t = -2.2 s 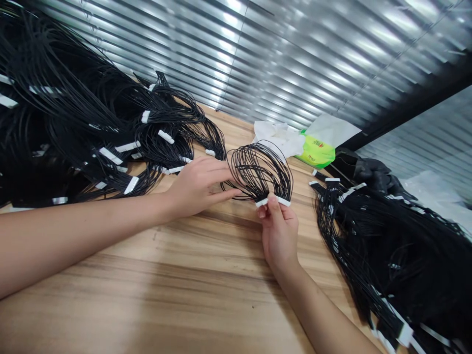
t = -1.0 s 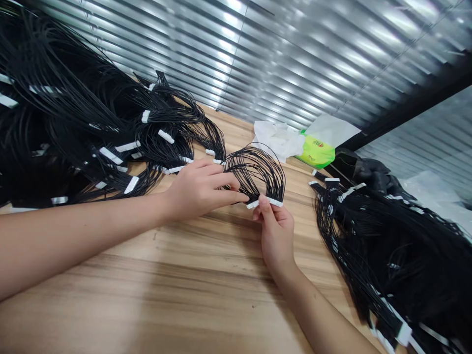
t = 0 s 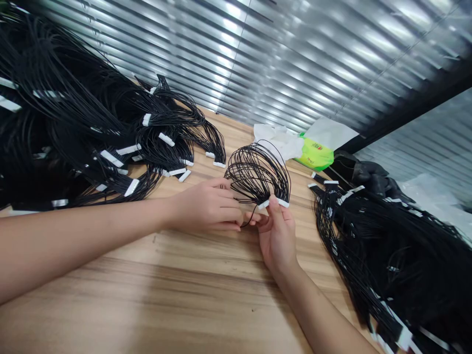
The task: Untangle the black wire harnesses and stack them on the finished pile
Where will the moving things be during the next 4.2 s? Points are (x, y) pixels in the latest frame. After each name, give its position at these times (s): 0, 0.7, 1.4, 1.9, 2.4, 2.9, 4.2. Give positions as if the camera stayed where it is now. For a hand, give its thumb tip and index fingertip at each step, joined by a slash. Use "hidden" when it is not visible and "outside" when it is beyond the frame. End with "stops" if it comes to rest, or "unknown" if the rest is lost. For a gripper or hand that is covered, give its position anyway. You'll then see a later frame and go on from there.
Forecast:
black wire harness with white connectors: (257, 177) (266, 177) (249, 176) (242, 179) (268, 175) (263, 175) (255, 179)
left hand: (241, 224)/(237, 221) (230, 181)/(237, 181) (235, 185)/(240, 184) (234, 187)/(245, 184) (241, 200)/(247, 196) (243, 208)/(248, 203) (240, 202)/(247, 200)
right hand: (271, 195)/(266, 202) (274, 197)/(269, 205) (257, 203)/(251, 207) (253, 207)/(246, 209) (273, 198)/(266, 204) (271, 199)/(263, 200) (262, 198)/(257, 203)

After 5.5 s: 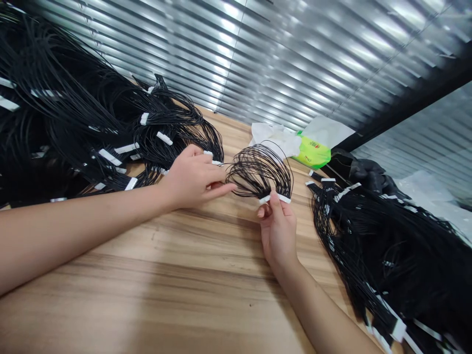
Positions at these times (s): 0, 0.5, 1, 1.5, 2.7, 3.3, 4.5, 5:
black wire harness with white connectors: (260, 173) (264, 174) (263, 173) (258, 174) (260, 174) (253, 177) (247, 180) (254, 176)
left hand: (235, 188)/(214, 187) (238, 220)/(232, 213) (231, 181)/(232, 178) (224, 174)/(226, 175) (233, 186)/(235, 180) (235, 194)/(249, 197) (237, 201)/(239, 201) (241, 228)/(225, 219)
right hand: (270, 192)/(266, 202) (275, 190)/(272, 196) (272, 192)/(267, 199) (270, 195)/(263, 204) (268, 195)/(262, 206) (261, 194)/(255, 205) (251, 196)/(246, 207) (266, 193)/(259, 204)

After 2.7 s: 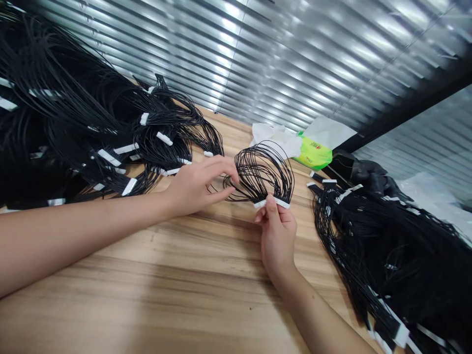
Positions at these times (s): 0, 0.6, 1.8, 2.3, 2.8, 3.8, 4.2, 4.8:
black wire harness with white connectors: (261, 175) (254, 178) (248, 181) (256, 177) (256, 177) (249, 176) stops
left hand: (234, 187)/(236, 181) (236, 195)/(250, 198) (238, 203)/(240, 202) (241, 230)/(226, 221) (238, 200)/(234, 200) (236, 191)/(241, 189) (232, 183)/(233, 184) (234, 184)/(241, 180)
right hand: (269, 196)/(264, 208) (262, 196)/(256, 207) (252, 197)/(247, 208) (267, 195)/(261, 205) (268, 195)/(262, 203) (256, 198)/(249, 204) (249, 201)/(242, 209) (256, 197)/(249, 207)

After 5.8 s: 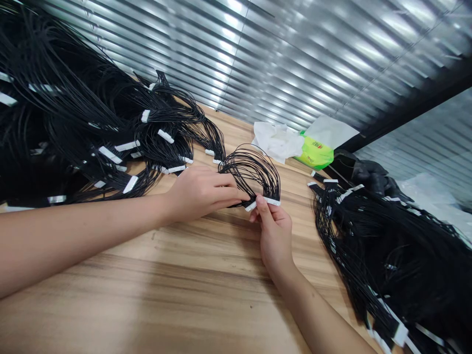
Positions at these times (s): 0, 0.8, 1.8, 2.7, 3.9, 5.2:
left hand: (241, 199)/(246, 196) (243, 207)/(230, 202) (239, 199)/(247, 194) (239, 197)/(238, 196) (239, 196)/(245, 193) (237, 188)/(239, 184)

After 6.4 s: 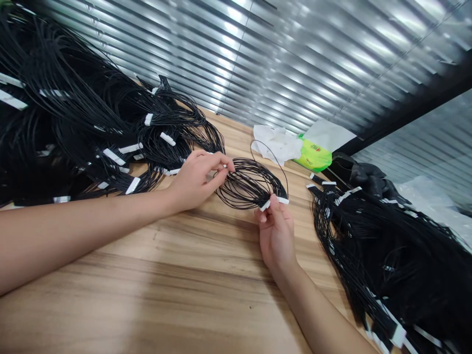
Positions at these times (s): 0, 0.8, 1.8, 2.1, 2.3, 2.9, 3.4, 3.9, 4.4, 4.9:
black wire harness with white connectors: (251, 182) (229, 192) (225, 193) (222, 194) (214, 197) (214, 204) (215, 206) (212, 210) stops
left hand: (226, 171)/(233, 171) (234, 181)/(238, 173) (237, 182)/(241, 178) (237, 182)/(235, 181) (236, 181)/(240, 180) (237, 184)/(242, 190) (239, 184)/(244, 190) (243, 198)/(244, 199) stops
right hand: (272, 194)/(266, 202) (246, 204)/(238, 207) (241, 205)/(235, 213) (237, 208)/(231, 214) (231, 213)/(225, 221) (238, 212)/(228, 215) (239, 209)/(230, 215) (236, 213)/(226, 218) stops

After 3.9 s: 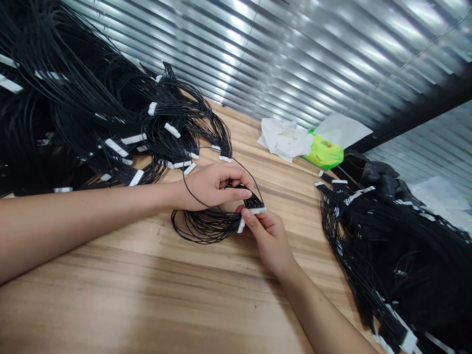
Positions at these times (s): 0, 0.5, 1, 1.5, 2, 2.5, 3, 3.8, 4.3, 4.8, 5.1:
black wire harness with white connectors: (218, 206) (215, 209) (215, 209) (256, 184) (257, 182) (254, 182) (251, 182) (255, 180) (254, 179) (257, 180) (252, 181)
left hand: (251, 194)/(252, 195) (253, 190)/(250, 198) (252, 192)/(251, 197) (247, 193)/(245, 192) (249, 200)/(252, 197) (248, 196)/(249, 191) (248, 195)/(245, 190) (250, 199)/(250, 196) (248, 197)/(245, 195) (252, 231)/(229, 222) (245, 250)/(242, 253)
right hand: (243, 210)/(232, 215) (242, 209)/(231, 217) (241, 210)/(229, 216) (273, 194)/(262, 195) (270, 194)/(260, 195) (264, 196)/(254, 199) (260, 196)/(251, 205) (264, 196)/(253, 198) (262, 196)/(253, 196) (269, 195)/(258, 197) (271, 194)/(260, 195)

